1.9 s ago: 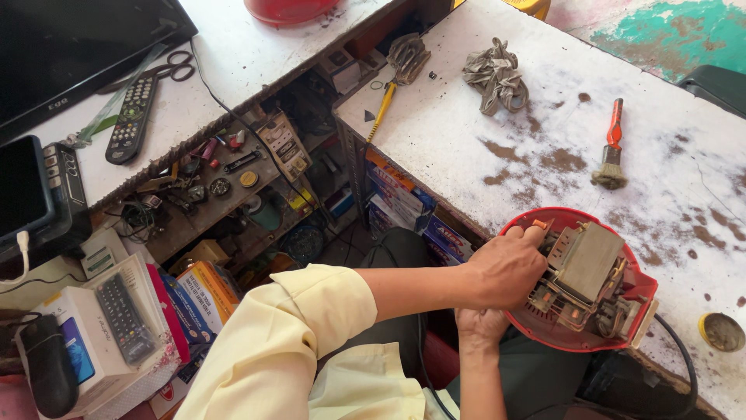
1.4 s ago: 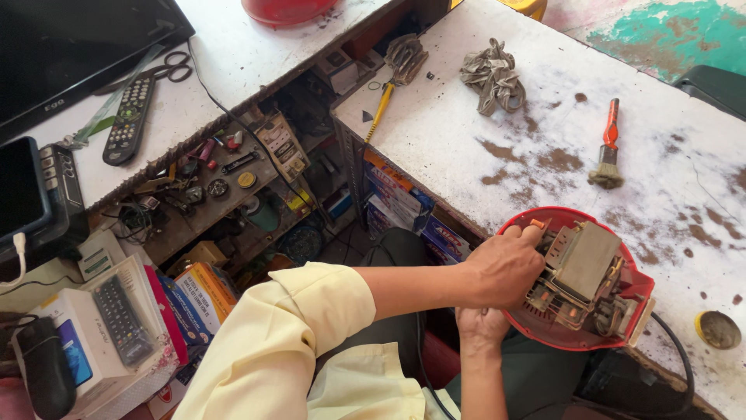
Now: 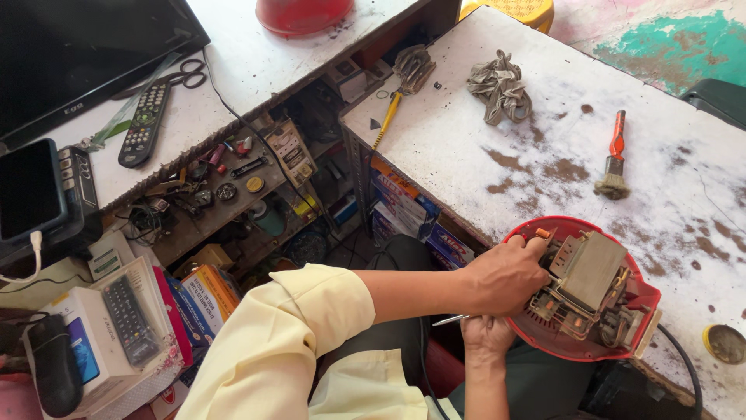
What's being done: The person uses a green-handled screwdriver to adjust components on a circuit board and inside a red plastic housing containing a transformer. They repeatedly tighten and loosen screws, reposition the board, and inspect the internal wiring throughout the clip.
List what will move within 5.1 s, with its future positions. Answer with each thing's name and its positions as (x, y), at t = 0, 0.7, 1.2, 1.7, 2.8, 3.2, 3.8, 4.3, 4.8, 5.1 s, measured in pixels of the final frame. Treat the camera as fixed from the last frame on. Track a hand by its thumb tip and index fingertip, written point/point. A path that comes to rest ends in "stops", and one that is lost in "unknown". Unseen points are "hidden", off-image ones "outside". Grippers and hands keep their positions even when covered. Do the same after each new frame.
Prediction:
red plastic housing with transformer: (579, 287) (577, 296) (569, 309) (570, 313) (571, 300) (572, 291) (573, 293) (577, 294) (583, 300) (607, 284)
green-handled screwdriver: (459, 317) (454, 325) (469, 336) (472, 342) hidden hidden hidden hidden (469, 348) (504, 335)
left hand: (523, 293)/(533, 285) (521, 296)/(528, 291) (515, 318)/(532, 297) (493, 316)/(541, 300) (491, 339)/(505, 304) (517, 319)/(513, 291) (515, 322)/(514, 289) (514, 323)/(514, 291) (513, 322)/(519, 307) (557, 333)/(555, 313)
right hand: (513, 289)/(508, 284) (509, 293)/(503, 282) (511, 315)/(508, 317) (507, 321)/(506, 324) (488, 289)/(501, 278) (511, 290)/(508, 269) (508, 292)/(504, 276) (516, 294)/(508, 280) (542, 305)/(531, 290) (531, 315)/(544, 293)

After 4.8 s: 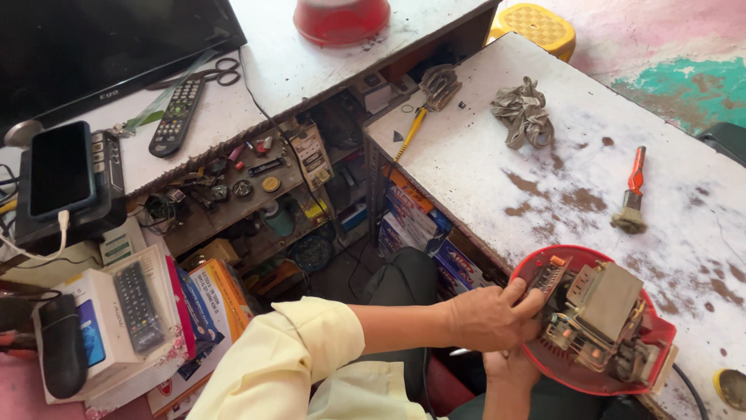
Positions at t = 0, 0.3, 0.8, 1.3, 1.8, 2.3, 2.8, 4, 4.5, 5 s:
red plastic housing with transformer: (591, 320) (622, 307) (680, 255) (584, 219) (533, 215) (535, 227) (525, 246) stops
green-handled screwdriver: (466, 351) (506, 343) (606, 324) (625, 234) (543, 229) (532, 249) (583, 256) (578, 250) (572, 248) (594, 244)
left hand: (521, 332)/(529, 318) (567, 349)/(566, 329) (673, 288)/(639, 272) (588, 191)/(579, 209) (495, 225)/(511, 229) (502, 236)/(526, 250) (493, 251)/(512, 261) (492, 257)/(514, 269) stops
right hand: (545, 319)/(536, 303) (538, 328)/(553, 308) (620, 283)/(622, 288) (590, 223)/(584, 236) (524, 232)/(540, 235) (528, 256)/(531, 249) (563, 263)/(576, 243) (580, 256)/(614, 227) (564, 258)/(604, 222) (583, 248)/(643, 221)

